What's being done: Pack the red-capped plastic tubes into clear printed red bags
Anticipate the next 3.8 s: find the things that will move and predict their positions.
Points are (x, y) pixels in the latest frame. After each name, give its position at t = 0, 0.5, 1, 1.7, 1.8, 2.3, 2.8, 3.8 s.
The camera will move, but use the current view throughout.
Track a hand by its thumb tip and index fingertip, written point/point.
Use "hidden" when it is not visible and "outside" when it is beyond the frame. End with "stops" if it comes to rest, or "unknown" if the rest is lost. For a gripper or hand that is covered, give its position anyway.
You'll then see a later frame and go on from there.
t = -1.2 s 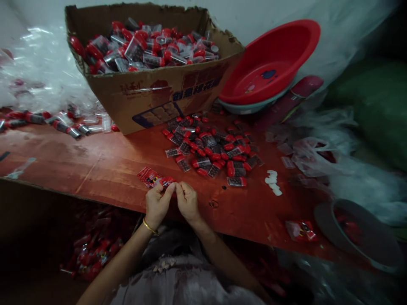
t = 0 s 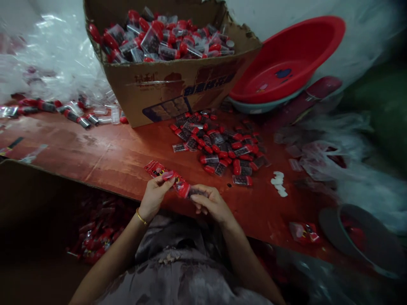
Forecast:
clear printed red bag: (175, 180) (176, 177) (174, 177) (173, 176) (175, 177) (174, 179) (177, 172) (176, 173)
red-capped plastic tube: (192, 191) (188, 186) (188, 185) (187, 183) (186, 183) (181, 181) stops
left hand: (176, 177)/(175, 175) (179, 180)/(178, 178) (181, 177)/(177, 175) (184, 176)/(187, 177) (185, 176)/(188, 176) (191, 187)/(187, 189) (187, 174)/(190, 172) (185, 176)/(187, 176)
right hand: (190, 196)/(185, 194) (185, 190)/(183, 190) (185, 187)/(183, 185) (185, 185)/(182, 184) (183, 187)/(181, 186) (187, 184)/(185, 175) (190, 187)/(187, 187) (183, 189)/(183, 199)

